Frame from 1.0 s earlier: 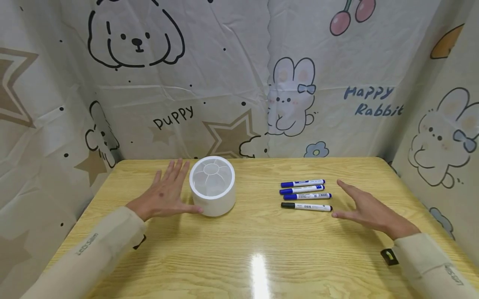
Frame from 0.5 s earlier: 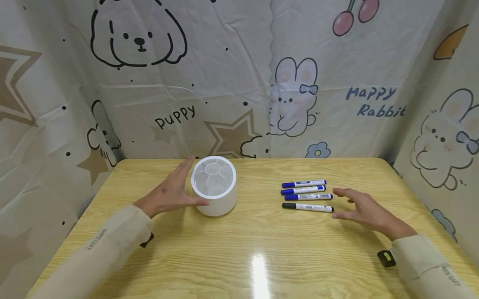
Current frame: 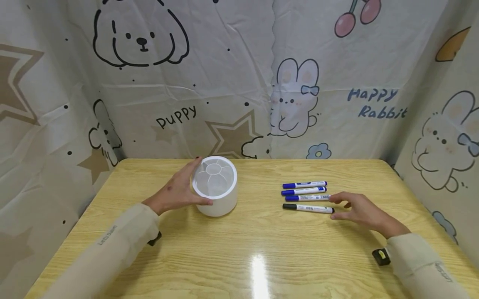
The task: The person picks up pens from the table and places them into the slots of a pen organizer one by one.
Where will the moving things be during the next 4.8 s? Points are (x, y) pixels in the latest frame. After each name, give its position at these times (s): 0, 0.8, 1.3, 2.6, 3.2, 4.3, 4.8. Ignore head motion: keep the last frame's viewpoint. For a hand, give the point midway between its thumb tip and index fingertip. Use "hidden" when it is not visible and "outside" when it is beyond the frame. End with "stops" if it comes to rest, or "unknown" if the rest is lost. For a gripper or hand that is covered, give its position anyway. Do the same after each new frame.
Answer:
white marker with black cap: (308, 208) (308, 208) (308, 207) (304, 186) (294, 177) (276, 164) (269, 157)
right hand: (326, 206) (325, 211) (326, 208) (323, 177) (312, 167) (295, 156) (289, 149)

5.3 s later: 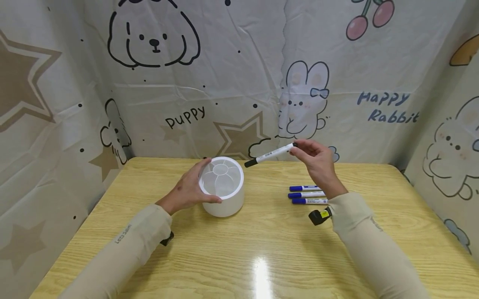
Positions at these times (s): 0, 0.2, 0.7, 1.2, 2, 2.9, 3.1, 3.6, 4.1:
white marker with black cap: (270, 154) (268, 154) (261, 154) (258, 155) (251, 158) (246, 160) (245, 160) (244, 160) (237, 158)
right hand: (290, 147) (287, 146) (281, 145) (275, 146) (265, 148) (256, 150) stops

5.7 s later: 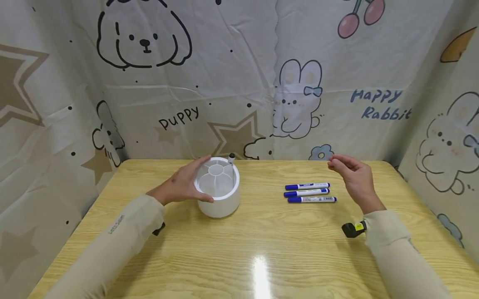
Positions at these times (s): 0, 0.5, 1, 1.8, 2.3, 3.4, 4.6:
right hand: (328, 159) (333, 163) (335, 166) (334, 173) (331, 184) (326, 198) (332, 181)

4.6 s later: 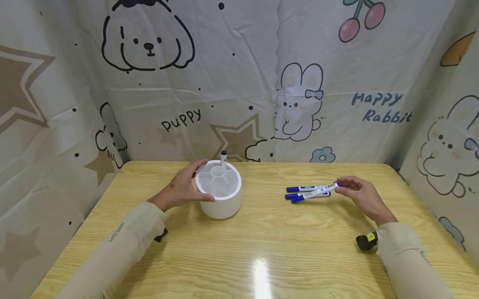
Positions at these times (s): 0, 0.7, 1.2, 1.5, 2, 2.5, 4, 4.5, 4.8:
white marker with blue cap: (315, 193) (312, 181) (305, 175) (301, 172) (295, 169) (289, 165) (265, 158) (260, 159) (257, 159)
right hand: (333, 183) (329, 171) (322, 165) (317, 162) (311, 158) (305, 155) (282, 147) (276, 147) (273, 148)

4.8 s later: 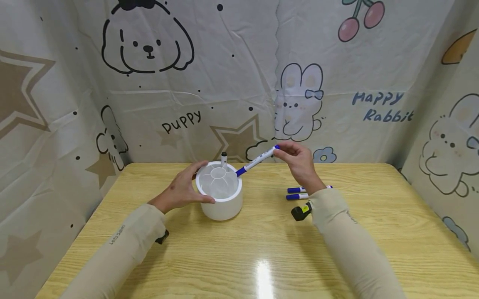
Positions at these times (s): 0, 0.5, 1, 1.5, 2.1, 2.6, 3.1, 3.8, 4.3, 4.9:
white marker with blue cap: (257, 160) (252, 163) (247, 165) (243, 166) (232, 164) stops
right hand: (273, 148) (265, 150) (258, 151) (251, 154) (261, 158) (275, 161) (288, 163) (303, 166) (313, 170) (323, 177)

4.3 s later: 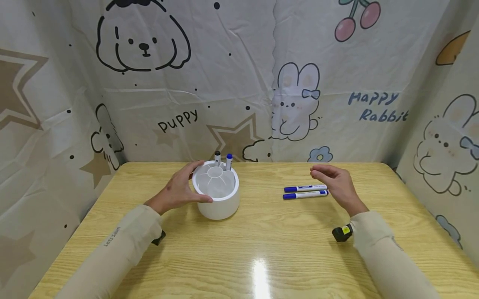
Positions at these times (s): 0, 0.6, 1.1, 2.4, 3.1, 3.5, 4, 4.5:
white marker with blue cap: (305, 194) (305, 194) (305, 194) (304, 196) (306, 193) (308, 188) (307, 184) (304, 179)
right hand: (310, 170) (319, 177) (323, 180) (320, 195) (322, 190) (325, 181) (323, 173) (320, 167)

